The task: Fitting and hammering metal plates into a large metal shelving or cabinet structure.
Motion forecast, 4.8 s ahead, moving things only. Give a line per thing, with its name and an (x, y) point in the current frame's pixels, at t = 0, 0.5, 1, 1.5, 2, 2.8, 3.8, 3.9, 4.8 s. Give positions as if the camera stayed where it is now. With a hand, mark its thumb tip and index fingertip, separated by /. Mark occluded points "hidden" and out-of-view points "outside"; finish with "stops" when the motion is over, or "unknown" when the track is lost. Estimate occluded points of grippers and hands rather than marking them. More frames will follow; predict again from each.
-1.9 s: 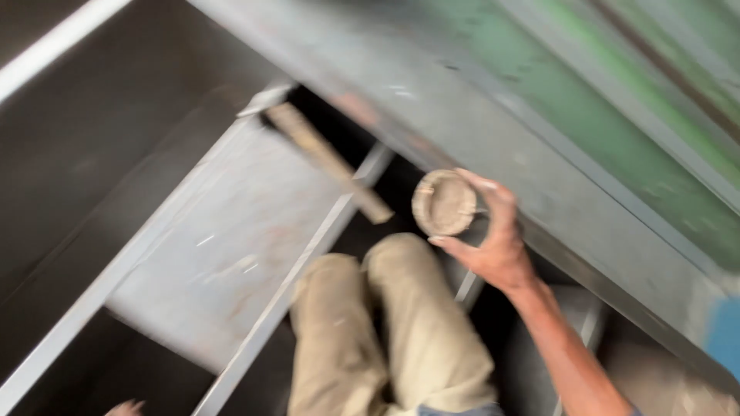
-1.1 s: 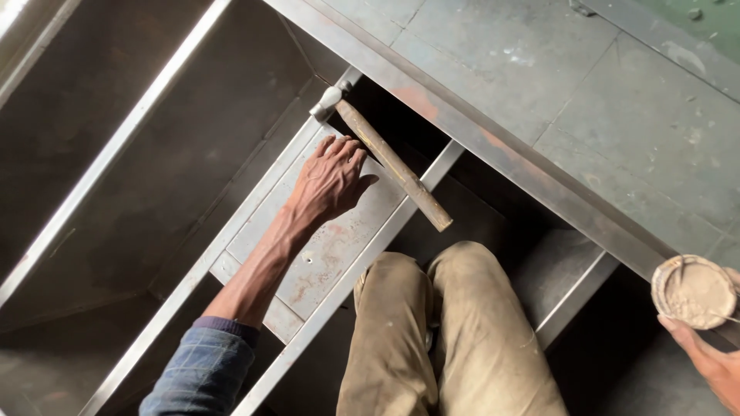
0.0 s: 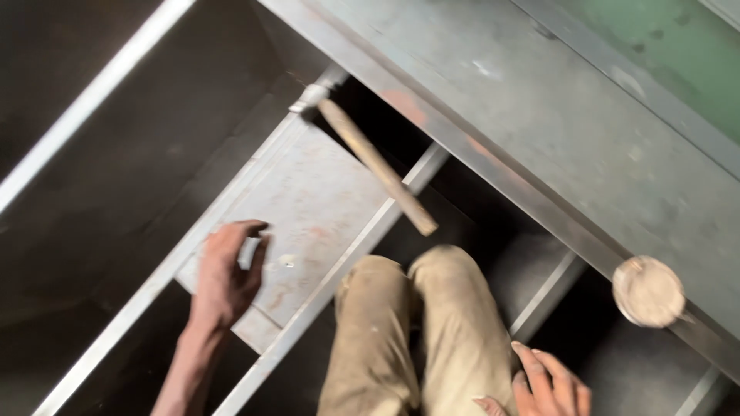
wooden-handled ball-peen hammer: (369, 157) (362, 147) (389, 61) (453, 100) (358, 89) (436, 169) (351, 127) (367, 123) (368, 46)
rectangular steel plate with two holes: (297, 220) (282, 215) (290, 233) (312, 222) (333, 214) (298, 217) (307, 236) (317, 232) (322, 231)
left hand: (265, 241)/(265, 228) (369, 199)/(354, 167) (397, 202)/(388, 193) (407, 187)/(408, 173) (418, 146)/(428, 163) (398, 184)/(400, 176) (411, 162)/(409, 154) (415, 154)/(419, 150) (383, 187)/(377, 185)
right hand: (520, 370)/(523, 359) (342, 140)/(356, 119) (401, 111)/(385, 39) (394, 122)/(363, 126) (372, 104)/(348, 80) (427, 183)/(410, 177) (334, 89)/(331, 103) (342, 89)/(335, 98) (394, 79)/(382, 64)

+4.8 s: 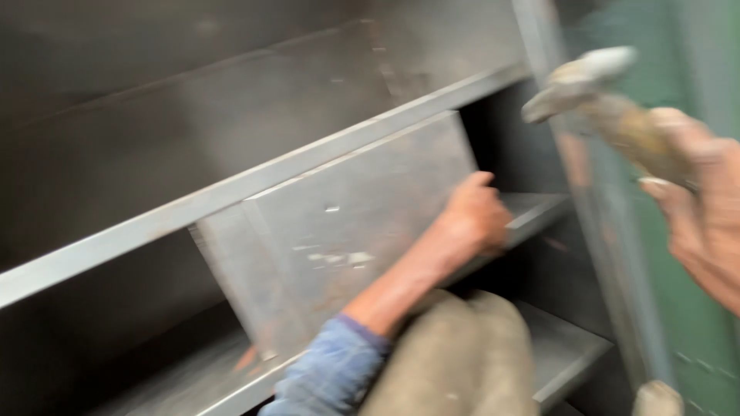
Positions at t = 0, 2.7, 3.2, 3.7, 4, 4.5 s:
rectangular steel plate with two holes: (364, 220) (359, 202) (329, 195) (317, 197) (344, 197) (327, 194)
left hand: (459, 219)/(454, 212) (475, 242)/(478, 224) (451, 237)/(454, 212) (421, 239)/(425, 209) (441, 244)/(435, 216) (449, 224)/(441, 207)

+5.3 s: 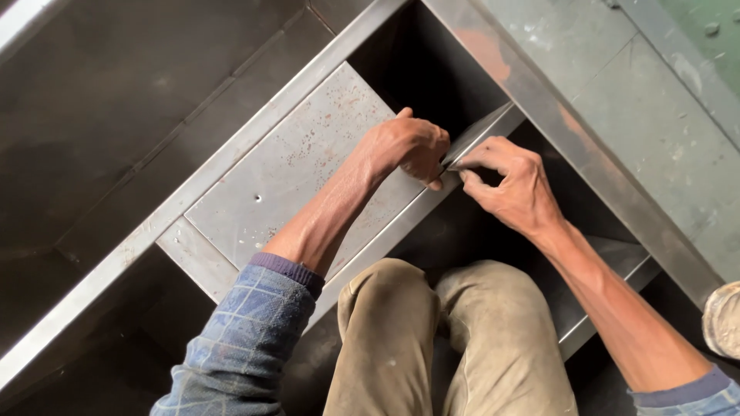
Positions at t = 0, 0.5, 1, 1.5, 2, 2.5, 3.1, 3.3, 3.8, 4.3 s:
rectangular steel plate with two holes: (303, 185) (299, 176) (298, 185) (299, 182) (296, 178) (289, 182) (295, 170) (295, 172) (295, 169) (298, 165)
small thin applicator stick: (456, 169) (461, 135) (340, 50) (338, 53) (436, 111) hidden hidden hidden hidden hidden
left hand: (440, 187)/(429, 164) (433, 184)/(432, 157) (427, 189)/(432, 176) (420, 173)/(438, 163) (430, 182)/(434, 164) (425, 189)/(416, 171) (425, 191)/(406, 179) stops
right hand: (467, 174)/(460, 162) (470, 139)/(464, 131) (350, 51)/(346, 48) (347, 50)/(344, 46) (447, 122)/(446, 117) (433, 204)/(421, 196) (432, 199)/(422, 187) (431, 198)/(423, 189) (425, 192)/(425, 186) (426, 187)/(430, 188)

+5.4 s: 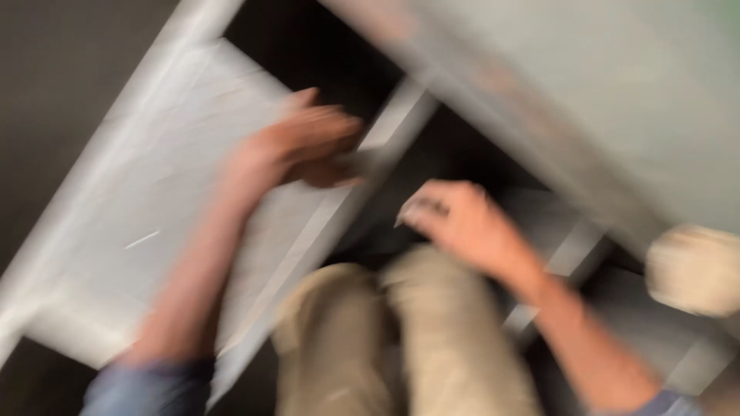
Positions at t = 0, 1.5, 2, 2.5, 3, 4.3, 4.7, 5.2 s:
rectangular steel plate with two holes: (185, 208) (205, 181) (186, 184) (179, 183) (176, 188) outside outside outside
left hand: (361, 177)/(349, 148) (373, 167)/(373, 117) (363, 167)/(351, 143) (359, 162)/(356, 132) (358, 162)/(355, 130) outside outside outside
right hand: (410, 214)/(410, 214) outside outside outside outside outside outside outside

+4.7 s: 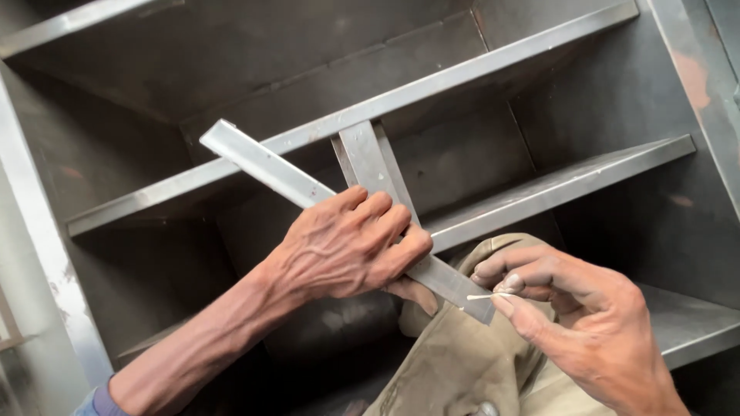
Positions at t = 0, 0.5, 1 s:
left hand: (418, 262)/(400, 235) (424, 305)/(395, 236) (423, 303)/(395, 235)

